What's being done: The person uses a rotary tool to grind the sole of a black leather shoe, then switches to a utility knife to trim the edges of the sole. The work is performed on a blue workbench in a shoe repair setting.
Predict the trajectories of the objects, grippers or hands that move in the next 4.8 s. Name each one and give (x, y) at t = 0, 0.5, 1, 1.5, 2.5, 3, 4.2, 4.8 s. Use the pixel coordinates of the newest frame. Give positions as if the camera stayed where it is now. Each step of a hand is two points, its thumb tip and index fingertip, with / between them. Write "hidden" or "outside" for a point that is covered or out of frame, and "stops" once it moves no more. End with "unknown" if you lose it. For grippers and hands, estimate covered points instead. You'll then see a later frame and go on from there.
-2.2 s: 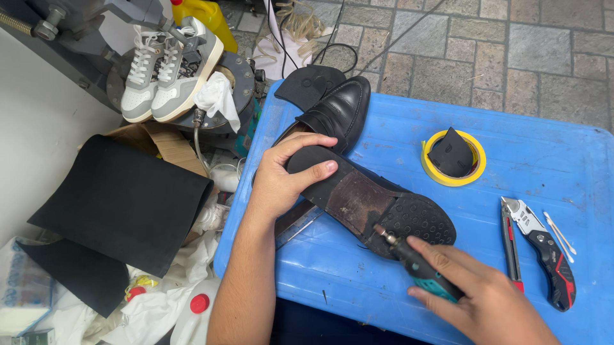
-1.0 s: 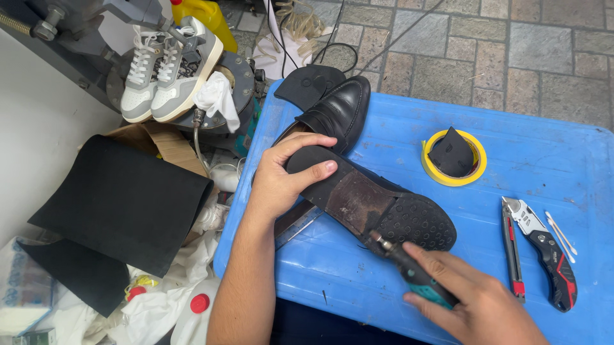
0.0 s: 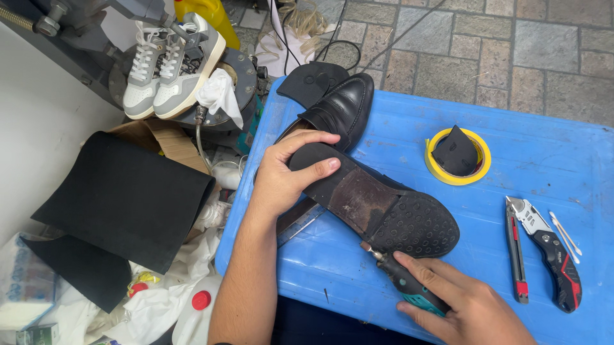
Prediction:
teal and black rotary tool: (418, 288) (457, 259) (445, 263) (448, 259) (470, 255) (462, 256) (447, 268) (439, 275)
right hand: (403, 313)/(396, 255) (444, 287)/(444, 226) (433, 290)/(429, 232) (428, 287)/(427, 227) (451, 282)/(450, 221) (444, 280)/(443, 221) (429, 290)/(422, 226) (427, 297)/(419, 235)

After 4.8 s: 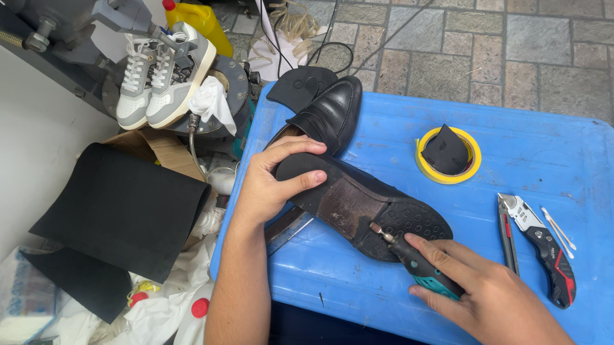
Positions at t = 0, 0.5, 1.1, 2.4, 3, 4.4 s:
teal and black rotary tool: (429, 273) (426, 273) (416, 289) (425, 286) (422, 290) (477, 243)
left hand: (324, 180)/(322, 151) (324, 180)/(321, 151) (325, 179)/(322, 150) (318, 165)/(319, 148) (318, 165)/(319, 147) (438, 311)/(443, 260)
right hand: (418, 296)/(408, 235) (414, 302)/(405, 240) (403, 313)/(393, 254) (415, 309)/(404, 253) (411, 313)/(399, 258) (512, 220)/(484, 172)

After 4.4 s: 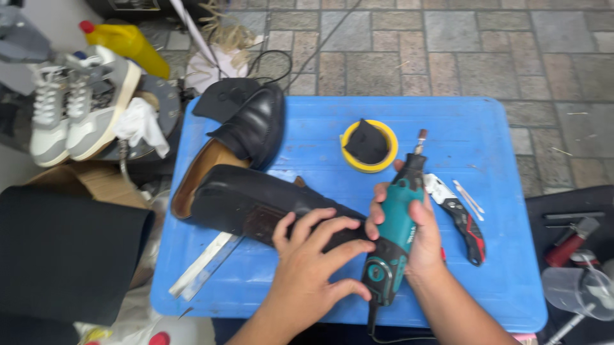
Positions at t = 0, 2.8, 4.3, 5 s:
black leather loafer: (283, 211) (324, 225) (330, 220) (320, 223)
left hand: (369, 297)/(368, 249) (288, 255)/(293, 199) (290, 254)/(292, 183) (340, 231)/(329, 192)

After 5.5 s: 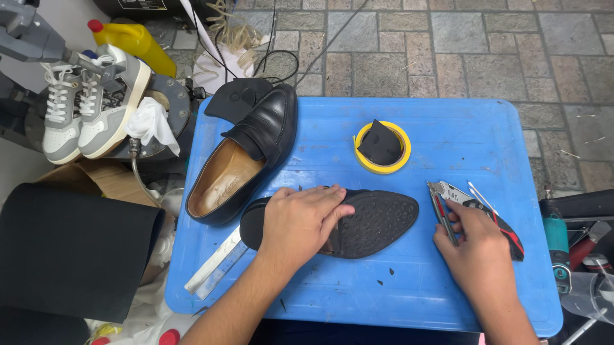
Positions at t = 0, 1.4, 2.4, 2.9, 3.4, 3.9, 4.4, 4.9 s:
slim grey and red utility knife: (443, 217) (385, 250) (381, 257) (386, 257) (384, 255) (385, 256) (386, 254) (403, 238)
left hand: (350, 209)/(341, 195) (343, 212)/(340, 201) (347, 225)/(347, 202) (346, 223)/(350, 202) (346, 219)/(349, 200) (346, 217)/(348, 199) (333, 205)/(328, 199) (346, 228)/(346, 215)
right hand: (441, 228)/(452, 205) (375, 234)/(376, 216) (364, 242)/(364, 229) (365, 242)/(365, 235) (364, 241)/(365, 233) (365, 241)/(364, 231) (369, 239)/(368, 228) (390, 229)/(394, 213)

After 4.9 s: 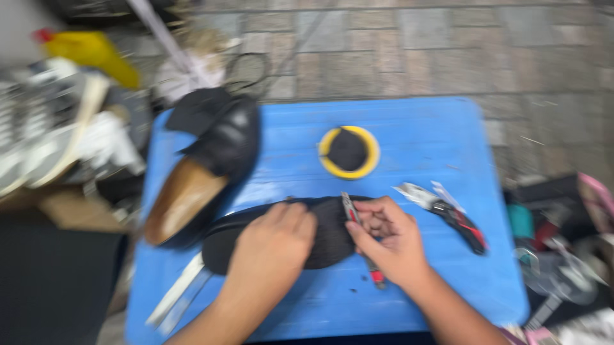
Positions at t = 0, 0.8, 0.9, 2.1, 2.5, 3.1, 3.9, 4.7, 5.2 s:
black leather loafer: (291, 236) (275, 238) (278, 238) (281, 227) (293, 244) (293, 234) stops
slim grey and red utility knife: (363, 241) (386, 251) (389, 247) (359, 197) (359, 244) (345, 253) stops
left hand: (303, 239)/(301, 226) (285, 223)/(283, 215) (288, 224)/(286, 215) (280, 230)/(273, 227) (279, 222)/(273, 214) (296, 236)/(293, 227) (301, 232)/(292, 221) (299, 230)/(290, 220) (278, 225)/(268, 223)
right hand: (351, 231)/(354, 215) (372, 233)/(378, 216) (375, 234)/(382, 216) (361, 193)/(363, 185) (350, 233)/(345, 212) (329, 243)/(323, 220) (321, 243)/(314, 224) (322, 243)/(315, 224) (324, 239)/(319, 220)

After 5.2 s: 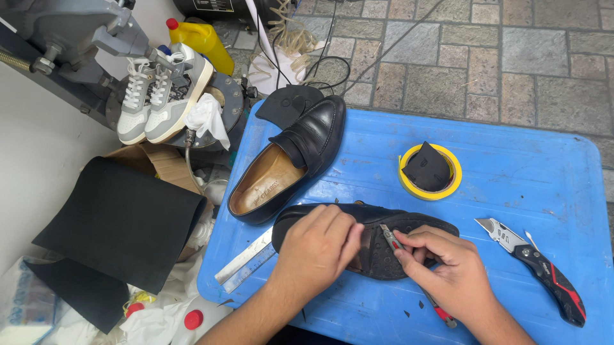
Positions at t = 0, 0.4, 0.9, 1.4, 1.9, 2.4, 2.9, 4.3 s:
slim grey and red utility knife: (417, 275) (417, 276) (418, 267) (416, 262) (416, 260) (414, 272) (415, 273) (414, 282)
left hand: (360, 230)/(351, 226) (375, 241)/(370, 230) (379, 273)/(371, 224) (361, 288)/(365, 230) (378, 309)/(370, 265) (351, 275)/(358, 205) stops
right hand: (398, 256)/(396, 235) (397, 257)/(394, 235) (406, 249)/(401, 229) (407, 247)/(403, 225) (408, 243)/(403, 221) (402, 254)/(395, 231) (398, 254)/(393, 232) (393, 262)/(386, 242)

